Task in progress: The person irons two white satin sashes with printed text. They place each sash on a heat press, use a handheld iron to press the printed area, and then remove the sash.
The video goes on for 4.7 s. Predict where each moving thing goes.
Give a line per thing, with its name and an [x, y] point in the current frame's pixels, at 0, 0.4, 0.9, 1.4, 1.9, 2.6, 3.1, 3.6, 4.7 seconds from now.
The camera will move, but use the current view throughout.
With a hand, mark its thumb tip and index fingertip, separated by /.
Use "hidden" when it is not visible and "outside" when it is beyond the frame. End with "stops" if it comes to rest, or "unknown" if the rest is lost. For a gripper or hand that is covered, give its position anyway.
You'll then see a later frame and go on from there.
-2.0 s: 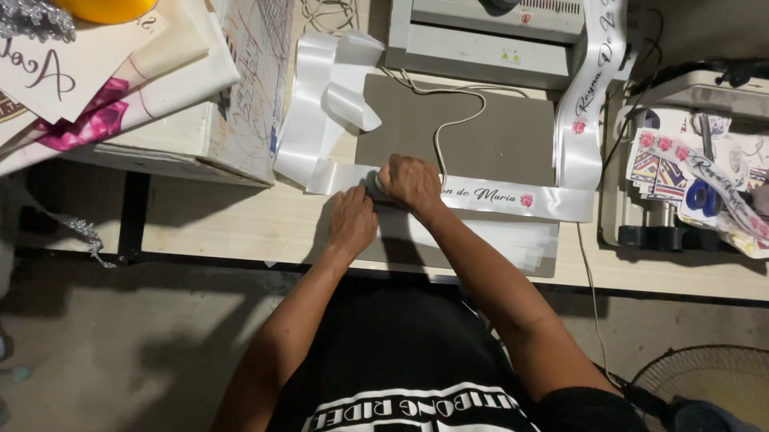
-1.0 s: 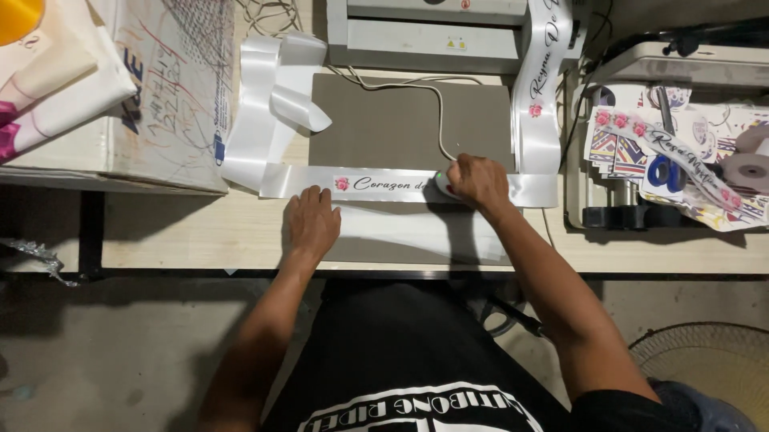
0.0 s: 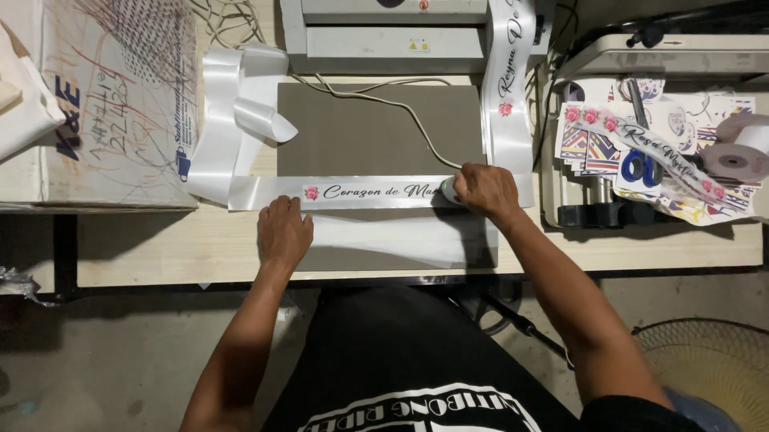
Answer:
small white and red handheld iron: [466, 188] [457, 188] [417, 186] [364, 185] [314, 190] [349, 187] [424, 187] [460, 188] [365, 188]
left hand: [310, 217]/[298, 202] [308, 217]/[296, 202] [303, 218]/[292, 200] [300, 222]/[290, 201] stops
right hand: [457, 178]/[465, 182] [452, 174]/[459, 178] [406, 171]/[417, 179] [350, 172]/[363, 179] [295, 178]/[312, 181] [333, 176]/[346, 179] [417, 173]/[426, 182] [454, 176]/[462, 182] [350, 176]/[364, 181]

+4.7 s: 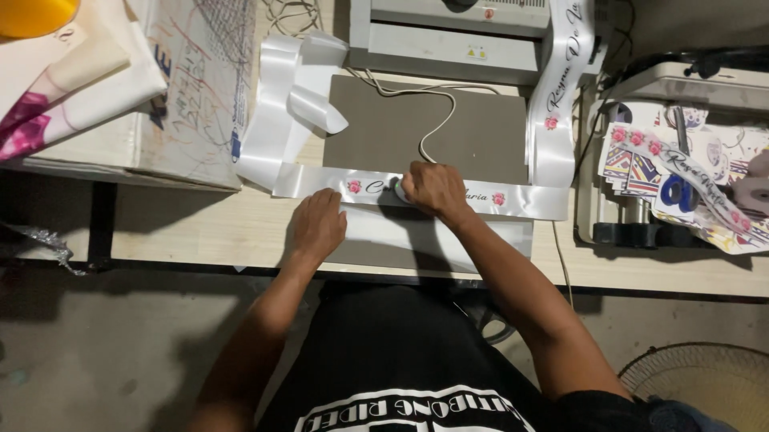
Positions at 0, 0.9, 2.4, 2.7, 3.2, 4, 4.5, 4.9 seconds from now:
small white and red handheld iron: [419, 188] [356, 184] [505, 198] [508, 201] [468, 198] outside outside outside
left hand: [344, 215]/[338, 197] [338, 219]/[333, 215] [346, 213]/[338, 199] stops
right hand: [407, 175]/[419, 182] [337, 170]/[351, 175] [499, 183]/[506, 190] [503, 186]/[509, 193] [464, 184]/[471, 186] outside outside unknown

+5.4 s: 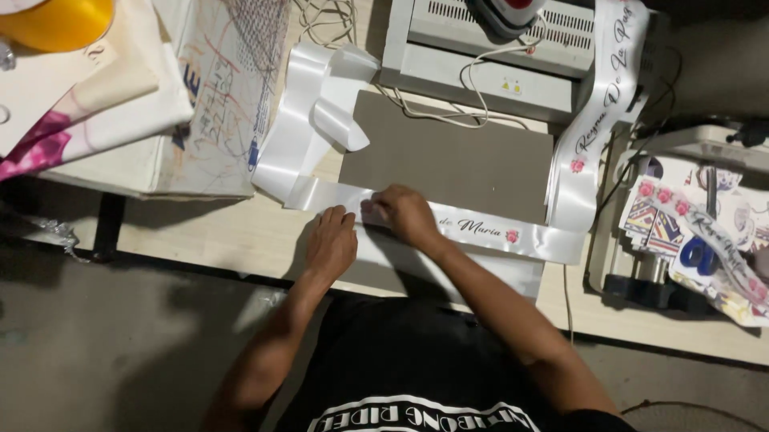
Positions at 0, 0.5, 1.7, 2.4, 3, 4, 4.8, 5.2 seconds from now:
translucent transfer film strip: [442, 223] [442, 221] [505, 207] [626, 221] [561, 244] hidden hidden hidden
stack of translucent film strips: [442, 264] [442, 264] [442, 264] [442, 264] [442, 264] [464, 275] [435, 267] [422, 266]
left hand: [354, 231]/[352, 219] [349, 233]/[352, 220] [350, 231]/[350, 219] [360, 231]/[353, 217] [552, 293]/[553, 256] [387, 251]/[381, 236] [409, 274]/[419, 243] [402, 273]/[409, 254]
right hand: [379, 204]/[378, 197] [364, 216]/[364, 214] [567, 215]/[559, 217] [749, 242]/[740, 240] [626, 243]/[614, 243] [518, 288]/[528, 280] [433, 266]/[435, 245] [425, 269]/[426, 255]

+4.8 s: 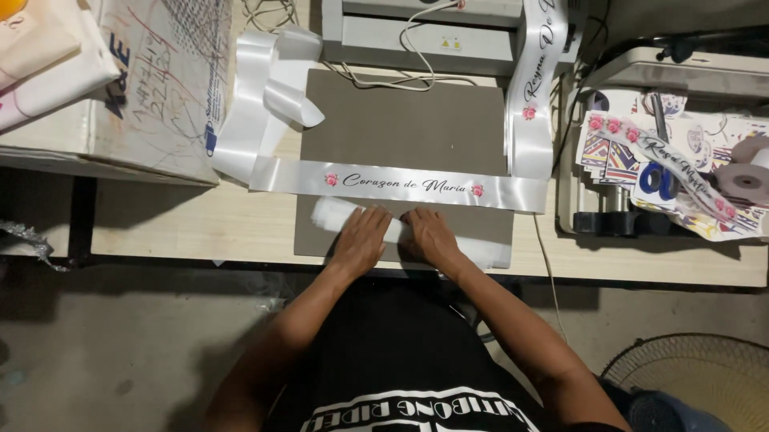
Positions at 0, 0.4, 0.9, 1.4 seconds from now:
stack of translucent film strips: [406, 234] [395, 235] [290, 228] [240, 211]
left hand: [384, 247]/[389, 214] [378, 247]/[381, 227] [247, 227]/[252, 219] [215, 211]/[212, 200]
right hand: [409, 237]/[407, 217] [401, 241]/[400, 228] [351, 235]/[348, 222] [272, 218]/[271, 198]

